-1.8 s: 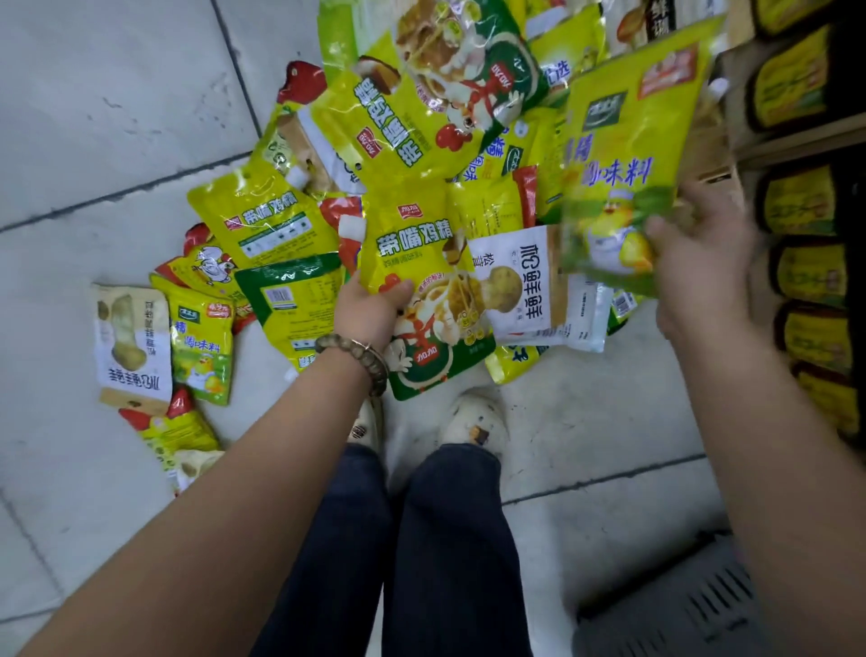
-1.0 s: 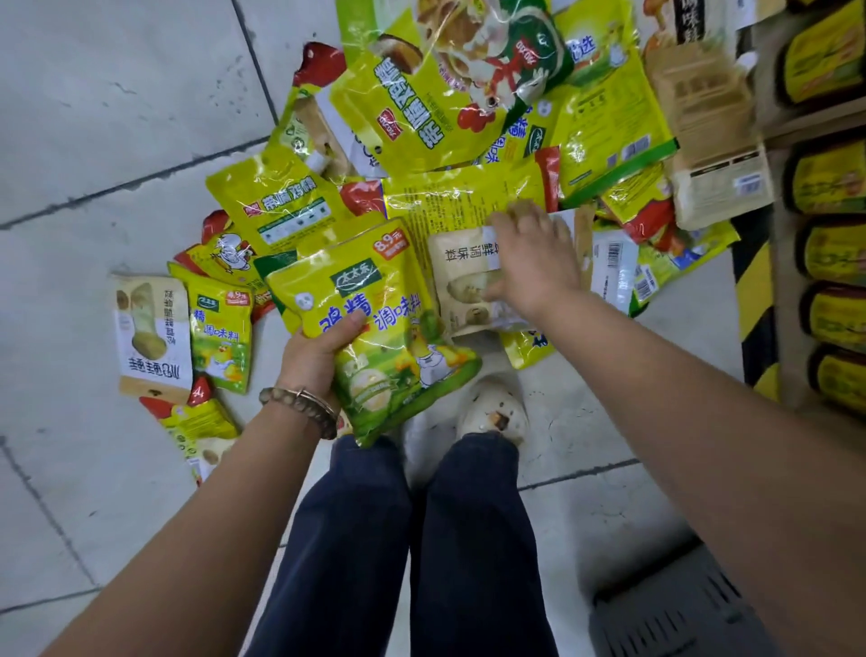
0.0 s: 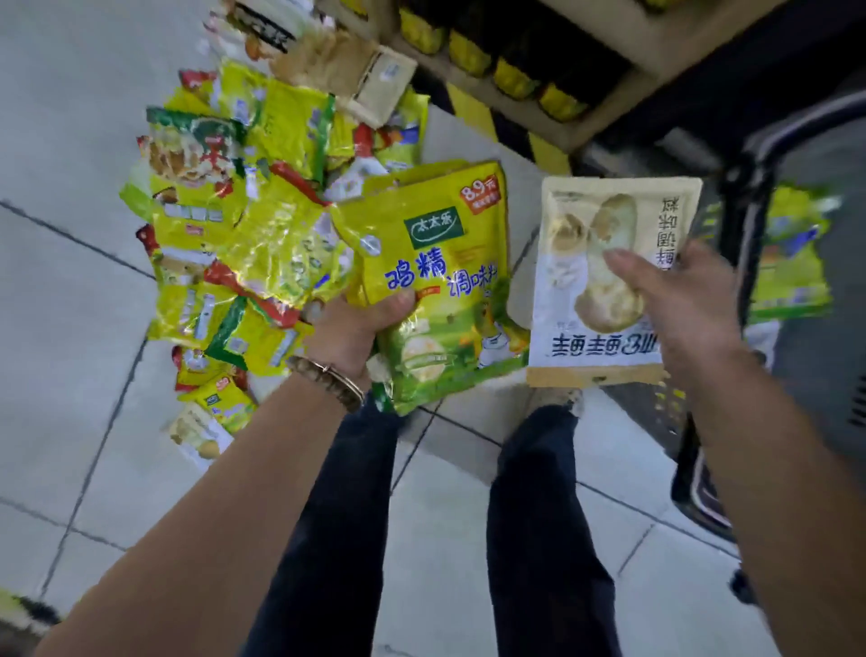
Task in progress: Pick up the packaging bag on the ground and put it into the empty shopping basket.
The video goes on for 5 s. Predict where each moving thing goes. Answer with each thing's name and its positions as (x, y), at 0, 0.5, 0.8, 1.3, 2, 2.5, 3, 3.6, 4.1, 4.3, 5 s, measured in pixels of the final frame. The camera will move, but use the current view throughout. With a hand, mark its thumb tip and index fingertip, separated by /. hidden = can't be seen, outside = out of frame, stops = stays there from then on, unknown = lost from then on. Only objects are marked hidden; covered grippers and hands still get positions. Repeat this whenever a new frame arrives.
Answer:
yellow-green chicken seasoning bag: (440, 282) outside (719, 381) (750, 380) (799, 395) hidden hidden hidden hidden hidden hidden
beige and white mushroom seasoning pouch: (609, 280) outside (778, 393) (785, 382) (791, 373) (789, 393) stops
large yellow and red rooster bag: (275, 247) (275, 247) (275, 247) (275, 247) (275, 247) (275, 247) (275, 247) (283, 241) (247, 248) (238, 254) (257, 358)
yellow-green spout pouch with blue arc: hidden hidden hidden hidden hidden hidden hidden hidden (248, 283) (259, 279) (289, 268)
left hand: (415, 299)/(405, 284) (861, 378)/(816, 358) (695, 382)/(664, 367) (711, 410)/(742, 339) (770, 383)/(778, 316) (550, 333)/(507, 291) (280, 371)/(253, 348) (282, 341)/(268, 331) (249, 316)/(229, 314) (233, 287)/(233, 294) (250, 353)/(241, 368)
right hand: (608, 251)/(630, 239) outside (795, 374)/(804, 372) (735, 399)/(774, 359) (777, 386)/(806, 348) (641, 319)/(634, 274) (331, 305)/(339, 283) (315, 263)/(303, 260) (266, 228)/(250, 228) (248, 228)/(235, 232) (289, 265)/(289, 239)

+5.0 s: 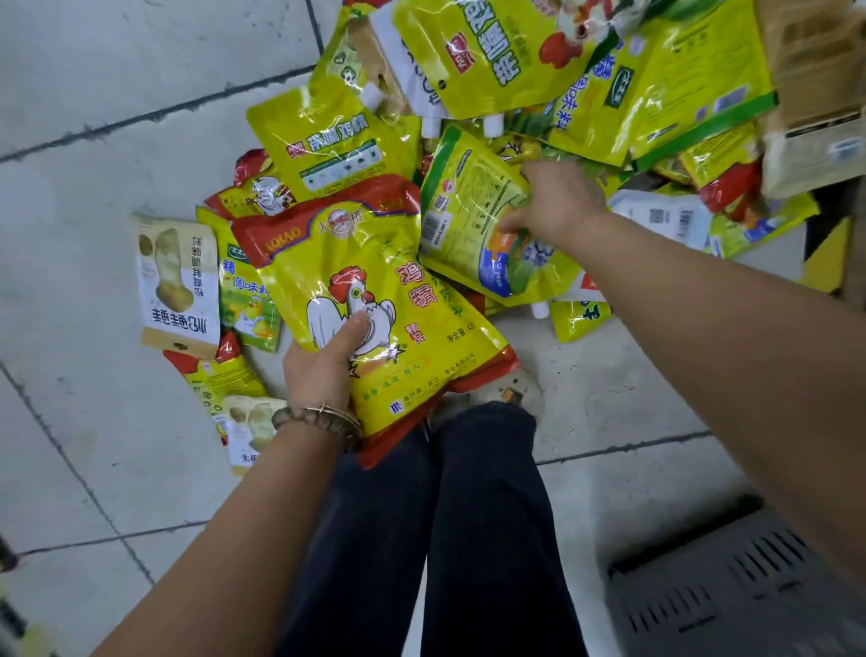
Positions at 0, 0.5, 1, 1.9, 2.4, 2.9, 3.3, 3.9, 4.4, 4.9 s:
large yellow and red rooster bag: (372, 314) (435, 338) outside outside outside outside outside hidden hidden hidden
yellow-green spout pouch with blue arc: (494, 224) (665, 389) outside outside outside outside outside hidden hidden hidden
white and green MSG spout pouch: (649, 228) (649, 228) (649, 228) (649, 228) (649, 228) (649, 228) (649, 228) (649, 228) (621, 247) (655, 290)
left hand: (376, 308)/(338, 304) (439, 367)/(378, 327) outside outside outside outside outside (560, 362)/(556, 286) (506, 298)/(506, 263) (506, 322)/(475, 272)
right hand: (497, 220)/(525, 188) (669, 404)/(704, 360) outside outside outside outside outside (668, 390)/(686, 334) (629, 280)/(619, 221) (688, 291)/(688, 261)

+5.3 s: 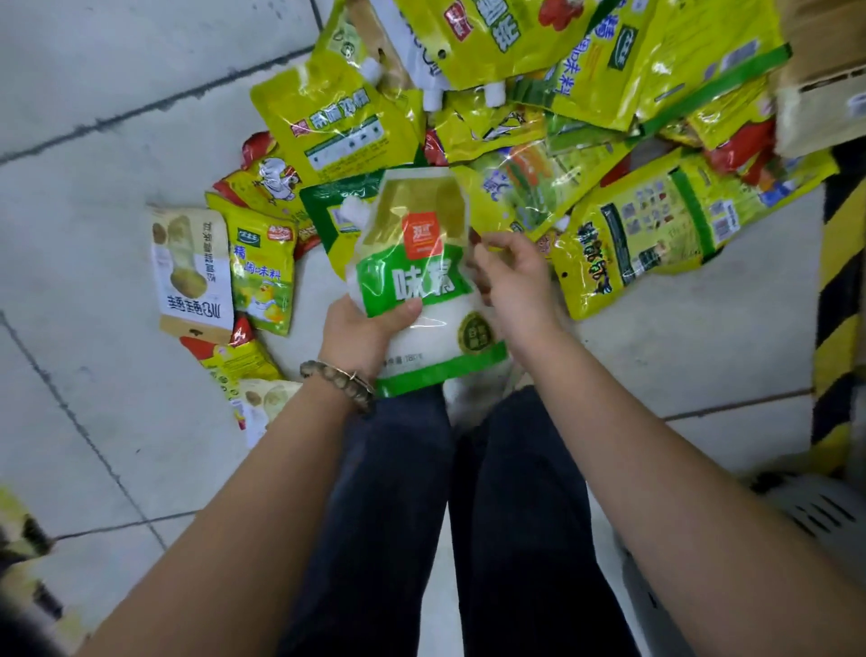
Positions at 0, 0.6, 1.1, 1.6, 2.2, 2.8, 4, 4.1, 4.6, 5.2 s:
white and green MSG spout pouch: (422, 282) (268, 303) (313, 242) (327, 211) (475, 233) outside outside outside outside outside
yellow spout pouch with dark green base: (341, 217) (398, 211) (414, 198) (419, 202) (421, 165) outside outside outside outside outside
yellow spout pouch with dark green base: (494, 30) (494, 30) (494, 30) outside (574, 71) outside outside outside outside hidden
left hand: (417, 307)/(414, 289) (282, 320)/(269, 307) (329, 210)/(348, 221) (399, 223)/(391, 201) (406, 193)/(405, 170) outside outside outside outside outside
right hand: (475, 253)/(475, 242) (409, 214)/(420, 194) (433, 173)/(440, 138) outside (565, 46)/(601, 46) outside outside outside outside outside

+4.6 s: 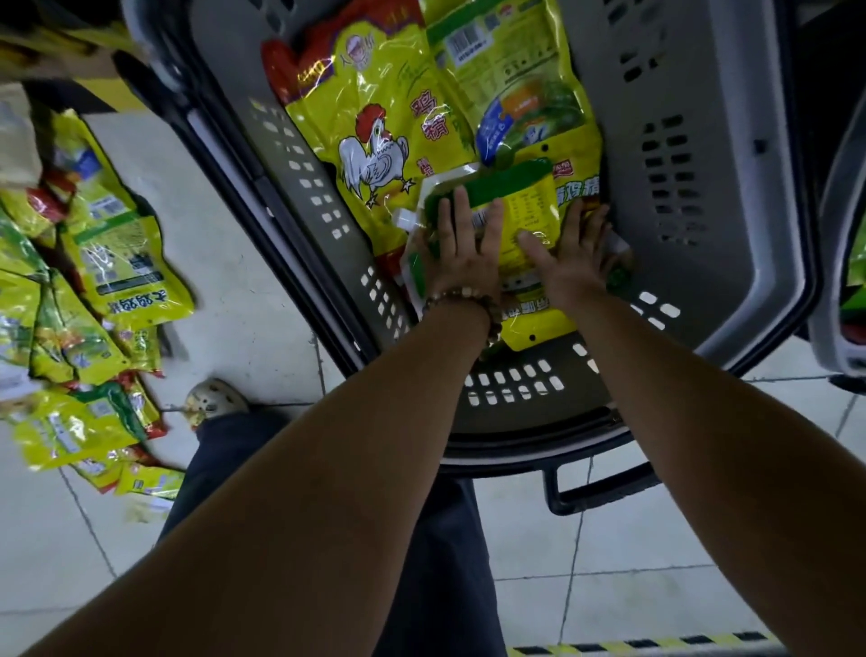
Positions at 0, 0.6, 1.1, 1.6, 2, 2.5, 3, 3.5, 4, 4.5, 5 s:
white and green MSG spout pouch: (426, 244) (420, 303) stops
yellow spout pouch with dark green base: (507, 251) (473, 271) stops
beige and white mushroom seasoning pouch: (247, 511) (247, 511) (247, 511) (247, 511) (247, 511) (244, 510) (230, 525) (244, 538) (244, 536) (272, 539) (246, 528)
beige and white mushroom seasoning pouch: (164, 515) (164, 515) (164, 515) (164, 515) (164, 515) (164, 515) (168, 519) (141, 561) (236, 527) (267, 531) (244, 522)
small yellow packet with red ends: (216, 520) (216, 520) (216, 520) (216, 520) (216, 520) (216, 520) (216, 520) (216, 520) (216, 520) (234, 520) (186, 535)
left hand: (509, 287)/(492, 194) (263, 283)/(218, 229) (25, 525)/(9, 522) (111, 590)/(112, 595) (226, 551)/(227, 559) (250, 516)/(238, 531) (236, 525)/(229, 533) (247, 538)/(242, 544) (243, 531)/(238, 538) (271, 537)/(265, 544) (250, 525)/(242, 533)
right hand: (520, 230)/(577, 197) (375, 232)/(419, 111) (45, 448)/outside (65, 542)/(54, 519) (201, 512)/(195, 498) (218, 504)/(217, 506) (178, 505)/(169, 520) (106, 571)/(109, 568) (206, 510)/(206, 514) (228, 514)/(225, 512) (157, 529)/(157, 534)

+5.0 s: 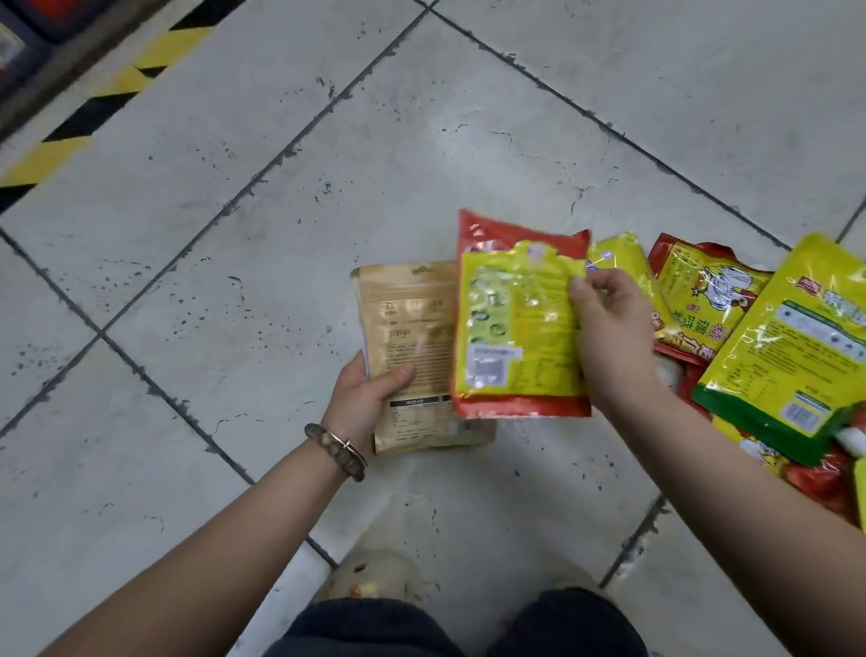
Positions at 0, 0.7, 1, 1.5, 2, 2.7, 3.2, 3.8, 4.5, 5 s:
beige and white mushroom seasoning pouch: (413, 359) (404, 294) (420, 273) outside hidden hidden hidden hidden hidden hidden
beige and white mushroom seasoning pouch: (422, 355) (459, 262) (477, 242) outside hidden hidden hidden hidden hidden hidden
small yellow packet with red ends: (521, 318) (478, 352) (494, 333) outside hidden hidden hidden hidden hidden hidden
small yellow-green chicken seasoning packet: (625, 271) (578, 317) (602, 326) outside hidden hidden hidden hidden hidden hidden
left hand: (411, 369)/(412, 345) (477, 358)/(457, 335) (492, 341)/(471, 319) outside unknown
right hand: (569, 280)/(574, 289) (550, 303)/(558, 246) (586, 295)/(622, 293) outside unknown

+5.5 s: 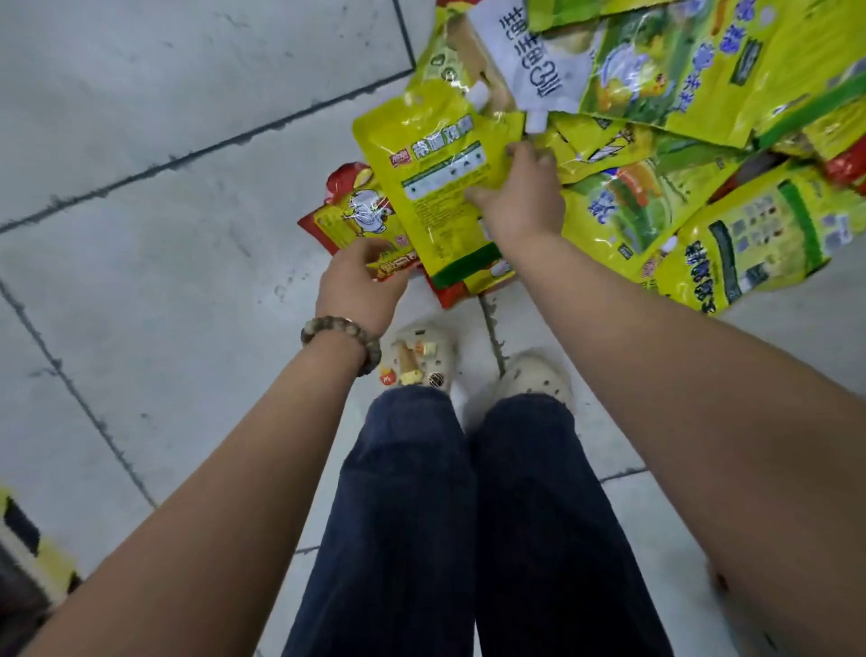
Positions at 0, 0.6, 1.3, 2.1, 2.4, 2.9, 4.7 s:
yellow spout pouch with dark green base: (444, 179) (443, 201) (281, 291) (265, 255) (253, 285) (233, 285) outside
small red-edged yellow rooster bag: (359, 217) (359, 217) (383, 230) (337, 223) (326, 267) (311, 265) outside
yellow and red spout pouch: hidden hidden hidden (390, 162) (379, 179) (360, 150) outside
left hand: (405, 264)/(387, 239) (406, 231)/(384, 213) (289, 290)/(274, 300) (257, 246)/(304, 255) (308, 274)/(299, 282) (287, 278)/(281, 281) outside
right hand: (464, 185)/(505, 148) (479, 209)/(487, 172) (382, 168)/(374, 149) (363, 222)/(357, 199) (386, 200)/(379, 174) (376, 142)/(387, 141) outside

